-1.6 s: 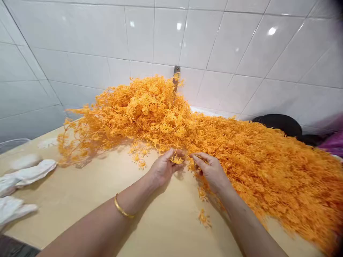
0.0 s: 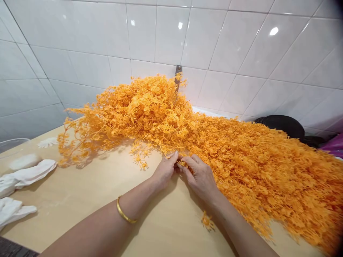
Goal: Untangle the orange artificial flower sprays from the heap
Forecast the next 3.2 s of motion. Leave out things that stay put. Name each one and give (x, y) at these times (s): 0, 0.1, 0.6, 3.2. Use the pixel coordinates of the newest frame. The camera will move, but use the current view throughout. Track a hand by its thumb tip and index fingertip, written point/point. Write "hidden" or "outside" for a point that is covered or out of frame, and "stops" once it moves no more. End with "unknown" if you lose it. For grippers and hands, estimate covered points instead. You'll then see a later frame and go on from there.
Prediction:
left hand: (180, 152)/(183, 160) (180, 152)/(181, 162) (186, 155)/(185, 168) (277, 233)/(259, 178)
right hand: (183, 167)/(179, 165) (181, 171)/(180, 177) (220, 170)/(218, 165) (274, 231)/(289, 207)

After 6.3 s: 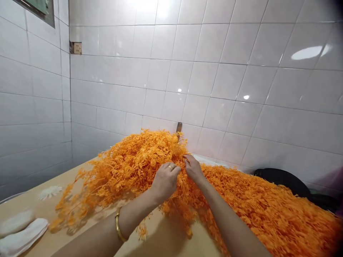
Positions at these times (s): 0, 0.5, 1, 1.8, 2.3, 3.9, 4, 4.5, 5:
tangled heap of orange flower sprays: (140, 166) (139, 164) (141, 165) (146, 171) (139, 169) (149, 166) (152, 164) (142, 163) (143, 165)
left hand: (176, 173)/(181, 173) (172, 168)/(176, 162) (171, 166)/(176, 162) (161, 162)/(160, 161) (156, 168)/(159, 165) unknown
right hand: (186, 159)/(182, 157) (184, 159)/(186, 161) (188, 162)/(188, 160) (196, 179)/(193, 177) (178, 170)/(171, 159) (184, 190)/(174, 181) (187, 194)/(175, 184) (151, 169)/(151, 162) (177, 177)/(174, 178)

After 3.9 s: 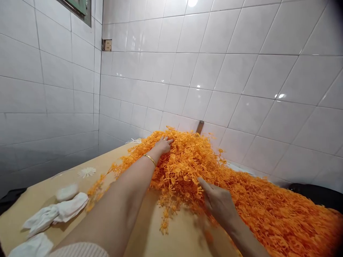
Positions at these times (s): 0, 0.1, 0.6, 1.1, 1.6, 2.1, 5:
tangled heap of orange flower sprays: (177, 163) (177, 162) (170, 159) (169, 161) (171, 162) (169, 164) (180, 170)
right hand: (208, 193)/(197, 181) (211, 198)/(198, 184) (177, 166)/(176, 159) (200, 178)/(196, 178) (191, 149)/(195, 152) (185, 148)/(184, 142) unknown

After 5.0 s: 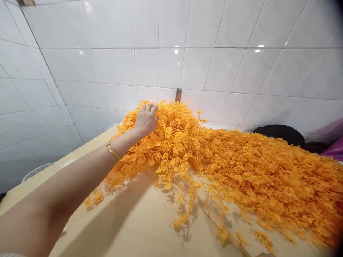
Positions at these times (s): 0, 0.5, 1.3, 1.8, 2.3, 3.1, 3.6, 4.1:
orange flower spray: hidden hidden (214, 252) (207, 220) (206, 221) (194, 229) (181, 211) (162, 206)

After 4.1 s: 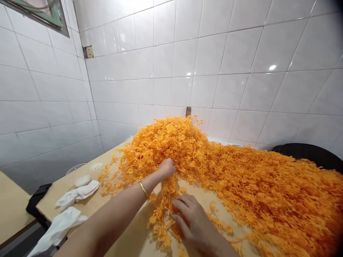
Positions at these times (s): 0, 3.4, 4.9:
tangled heap of orange flower sprays: (166, 148) (164, 144) (151, 143)
orange flower spray: (167, 211) (177, 198) (177, 198)
left hand: (177, 169)/(174, 169) (181, 167)/(176, 171) (178, 155)/(186, 148)
right hand: (176, 213)/(171, 209) (200, 165)/(199, 167) (173, 124)/(173, 124)

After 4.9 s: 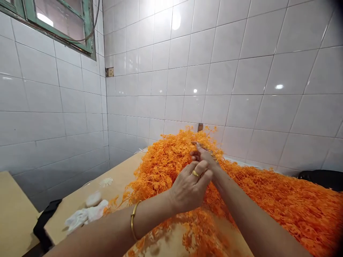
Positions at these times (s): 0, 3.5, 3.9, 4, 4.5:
tangled heap of orange flower sprays: (171, 164) (186, 172) (198, 185) stops
orange flower spray: (198, 232) (198, 232) outside outside (180, 227)
orange flower spray: hidden hidden hidden outside (245, 215)
left hand: (203, 182)/(211, 174) (204, 194)/(197, 183) outside outside (184, 241)/(182, 226)

